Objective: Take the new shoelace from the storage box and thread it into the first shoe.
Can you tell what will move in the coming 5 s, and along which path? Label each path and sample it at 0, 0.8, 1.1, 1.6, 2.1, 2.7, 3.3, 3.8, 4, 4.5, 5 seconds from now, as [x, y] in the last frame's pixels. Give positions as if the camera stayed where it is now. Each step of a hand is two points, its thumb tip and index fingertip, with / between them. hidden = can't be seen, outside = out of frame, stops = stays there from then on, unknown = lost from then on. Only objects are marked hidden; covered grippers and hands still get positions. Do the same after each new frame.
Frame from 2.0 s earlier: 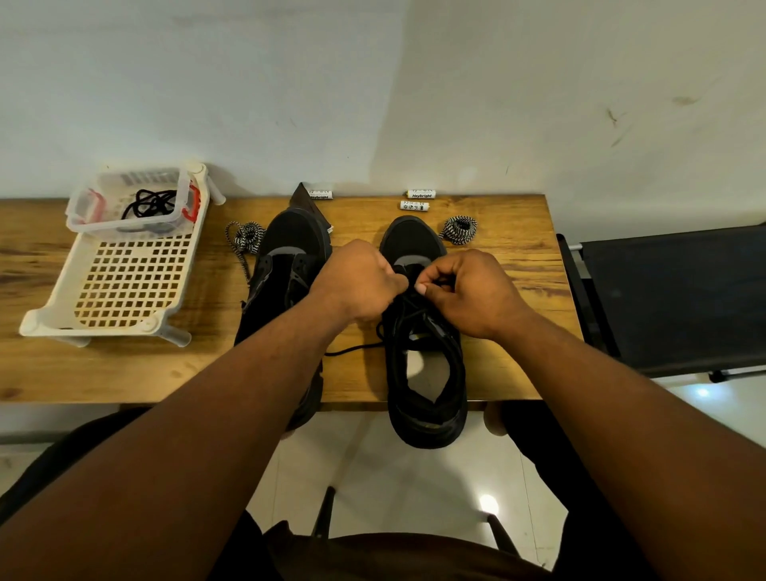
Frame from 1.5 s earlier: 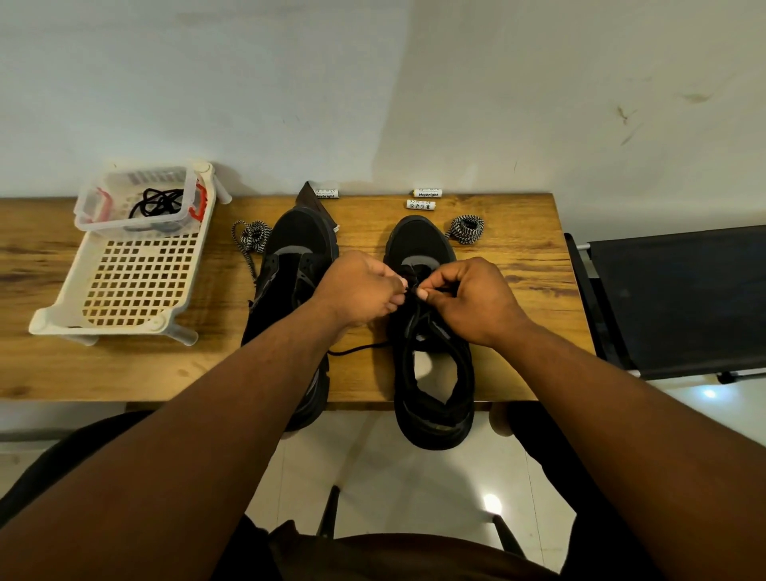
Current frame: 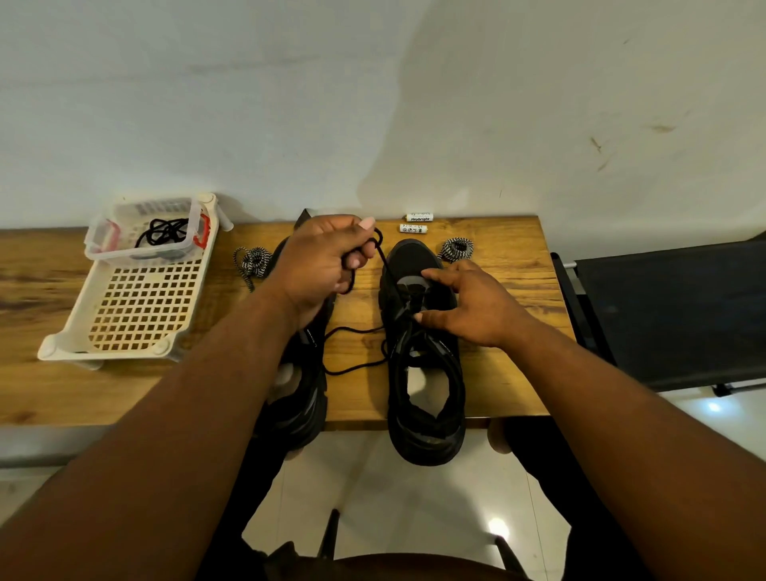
black shoelace: [389, 273] [402, 258] [374, 268] [389, 261] [393, 267] [425, 294] [428, 292] [416, 320] [423, 319] [427, 319] [431, 316]
left hand: [369, 223]/[375, 252] [407, 229]/[386, 238] [358, 238]/[331, 250] [371, 239]/[350, 248] [391, 247]/[374, 247] [437, 250]/[437, 257] [427, 277]/[427, 272] [412, 308]/[409, 313] [415, 316]/[416, 320] [414, 316]/[417, 324] [417, 320]/[420, 330]
right hand: [415, 313]/[427, 265] [417, 257]/[418, 264] [453, 264]/[457, 264] [429, 251]/[425, 264] [412, 262]/[414, 280] [420, 266]/[410, 274] [425, 271]/[431, 279] [422, 327]/[437, 321] [425, 313]/[440, 324] [428, 313]/[436, 323] [442, 309]/[445, 316]

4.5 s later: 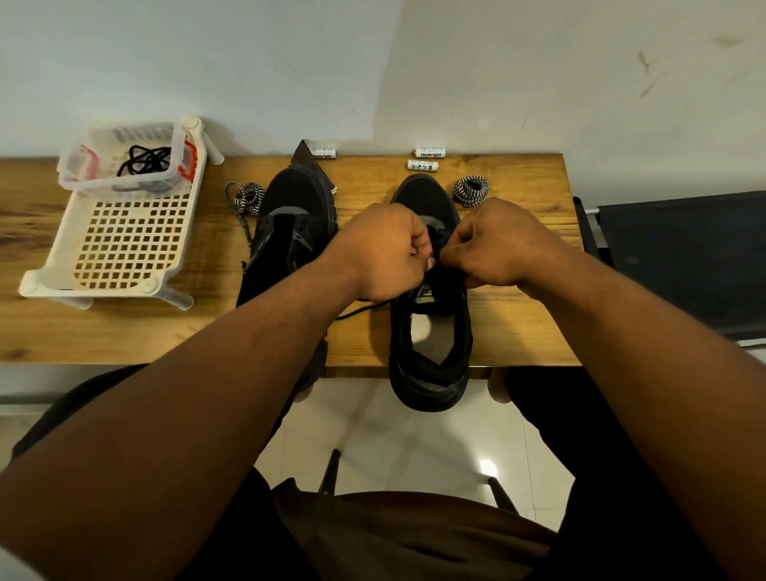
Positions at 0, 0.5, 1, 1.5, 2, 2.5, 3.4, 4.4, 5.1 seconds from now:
black shoelace: [436, 261] [440, 258] [441, 258] [443, 255] [442, 257] [440, 252] [433, 255] [462, 233] [456, 220]
left hand: [422, 259]/[424, 267] [425, 263]/[427, 274] [423, 264]/[412, 275] [427, 265]/[416, 271] [431, 258]/[427, 267] [430, 281]/[436, 209] [420, 287]/[421, 191] [421, 286]/[423, 192] [458, 194]/[454, 192]
right hand: [437, 255]/[445, 267] [452, 251]/[455, 259] [445, 252]/[448, 264] [446, 253]/[446, 262] [449, 255]/[443, 261] [464, 234]/[455, 237] [447, 250]/[459, 260] [470, 206]/[487, 233] [470, 97]/[427, 69]

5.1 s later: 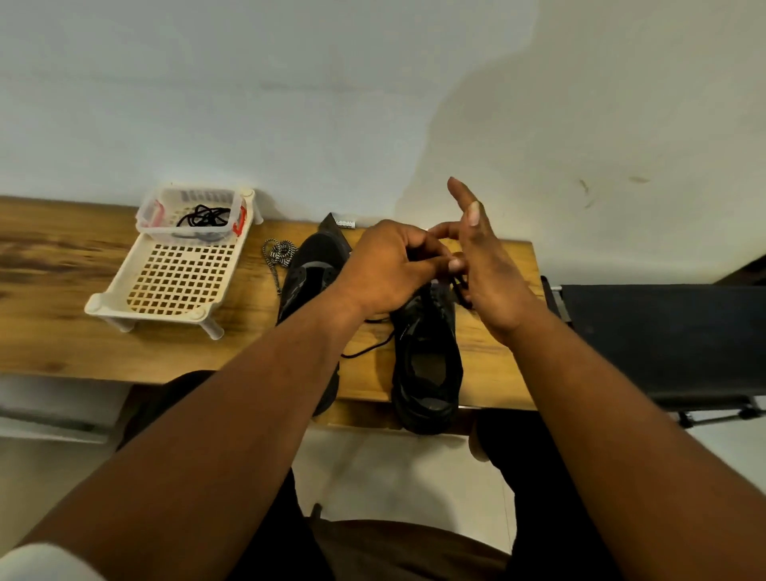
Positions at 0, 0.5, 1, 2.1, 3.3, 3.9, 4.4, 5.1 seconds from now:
black shoelace: [455, 278] [450, 273] [452, 277] [452, 295] [459, 295] [405, 315] [408, 315] [414, 310]
left hand: [456, 262]/[454, 260] [453, 260]/[458, 265] [458, 256]/[458, 262] [447, 270]/[440, 277] [433, 314]/[413, 315] [399, 311]/[399, 311] [404, 309]/[405, 314] [407, 306]/[405, 311]
right hand: [468, 206]/[441, 185] [456, 216]/[451, 184] [462, 202]/[449, 171] [455, 223]/[440, 227] [456, 271]/[460, 262] [407, 315]/[410, 313] [409, 319]/[417, 320] [420, 316]/[415, 316]

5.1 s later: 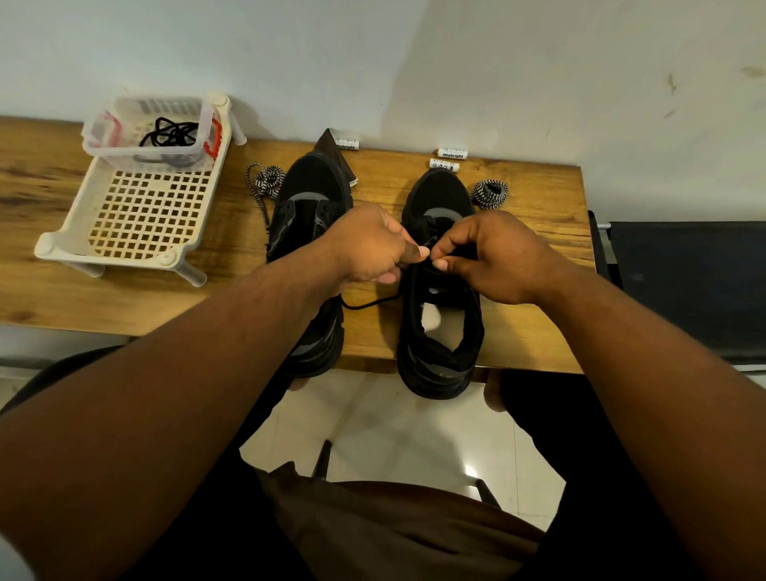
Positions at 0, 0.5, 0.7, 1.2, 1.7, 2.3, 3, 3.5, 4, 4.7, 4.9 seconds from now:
black shoelace: [429, 256] [428, 254] [427, 255] [392, 257] [412, 203] [376, 224] [437, 274] [460, 265] [463, 263] [466, 257] [477, 251]
black sneaker: [438, 287] [438, 287] [438, 287] [438, 282] [439, 280] [438, 294] [441, 299] [450, 284] [455, 287] [445, 290] [445, 284]
left hand: [420, 250]/[418, 257] [418, 249]/[420, 257] [416, 252]/[423, 256] [384, 165]/[392, 167] [377, 102]/[385, 132] [350, 105]/[352, 127] [433, 277]/[444, 261] [451, 278]/[454, 262] [460, 272]/[469, 231] [462, 279]/[470, 217] [445, 313]/[456, 231]
right hand: [436, 263]/[429, 264] [436, 256]/[432, 256] [433, 256]/[432, 256] [431, 296]/[442, 214] [438, 290]/[451, 199] [429, 294]/[453, 216] [453, 299]/[440, 260] [470, 282]/[474, 238] [466, 286]/[470, 248] [471, 260]/[474, 244] [510, 237]/[508, 216]

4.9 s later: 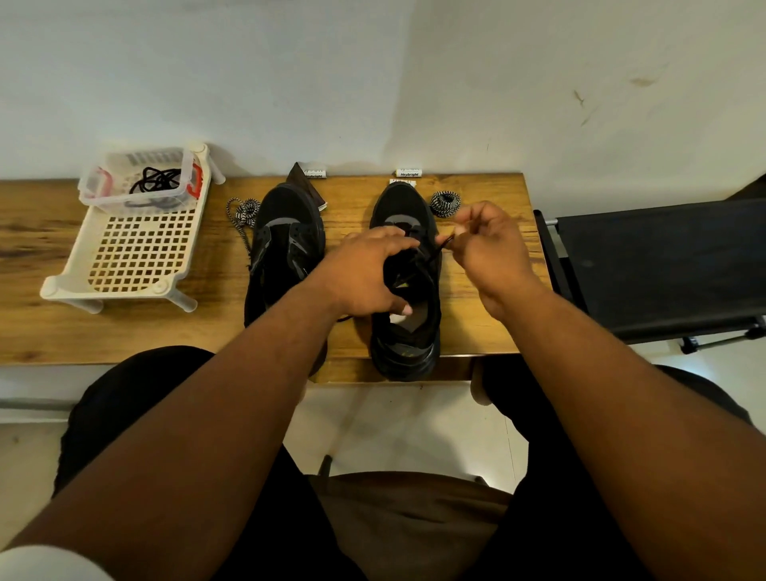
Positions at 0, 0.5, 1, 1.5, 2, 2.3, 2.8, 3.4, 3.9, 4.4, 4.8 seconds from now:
black shoelace: [431, 252] [420, 252] [422, 255] [422, 256] [447, 252] [439, 251] [443, 231] [437, 206] [437, 225] [420, 218] [456, 191]
left hand: [411, 309]/[414, 237] [395, 307]/[391, 230] [403, 303]/[388, 242] [391, 281]/[393, 246] [425, 227]/[424, 223] [434, 218]/[434, 216] [405, 172]/[403, 176] [424, 184]/[425, 200] [419, 200]/[428, 220] [417, 199]/[434, 200] [320, 155]/[337, 161]
right hand: [458, 237]/[451, 219] [443, 232]/[443, 250] [435, 249]/[449, 270] [473, 223]/[478, 211] [470, 150]/[450, 137] [468, 147]/[458, 108] [436, 198]/[434, 210] [435, 180]/[419, 184] [423, 197]/[419, 204] [432, 195]/[428, 192] [526, 143]/[495, 155]

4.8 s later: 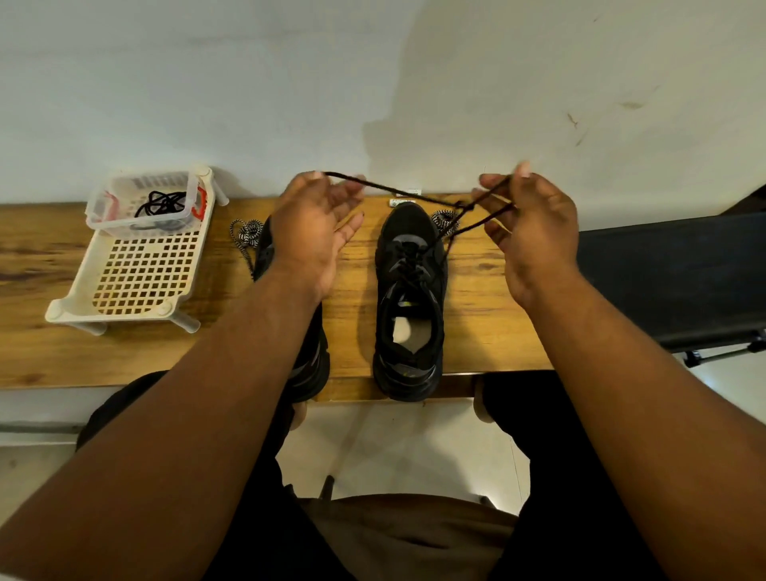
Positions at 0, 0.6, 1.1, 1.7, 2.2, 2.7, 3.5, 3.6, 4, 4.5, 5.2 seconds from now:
black shoelace: [455, 213] [414, 278] [411, 285] [412, 281] [418, 251] [427, 252] [415, 262] [416, 259] [415, 255] [417, 264] [414, 280]
left hand: [323, 180]/[339, 186] [326, 275]/[318, 225] [394, 281]/[390, 286] [379, 277]/[367, 295] [409, 233]/[422, 239] [419, 257]/[422, 231] [410, 254]/[410, 213] [407, 247]/[409, 214] [410, 249]/[424, 247] [363, 249]/[368, 212] [392, 325]/[396, 316]
right hand: [522, 167]/[492, 179] [459, 277]/[455, 263] [430, 287]/[431, 285] [450, 285]/[457, 294] [439, 215]/[430, 228] [430, 247]/[426, 225] [418, 256]/[413, 252] [420, 264]/[417, 260] [425, 252]/[434, 257] [476, 246]/[481, 265] [430, 326]/[427, 297]

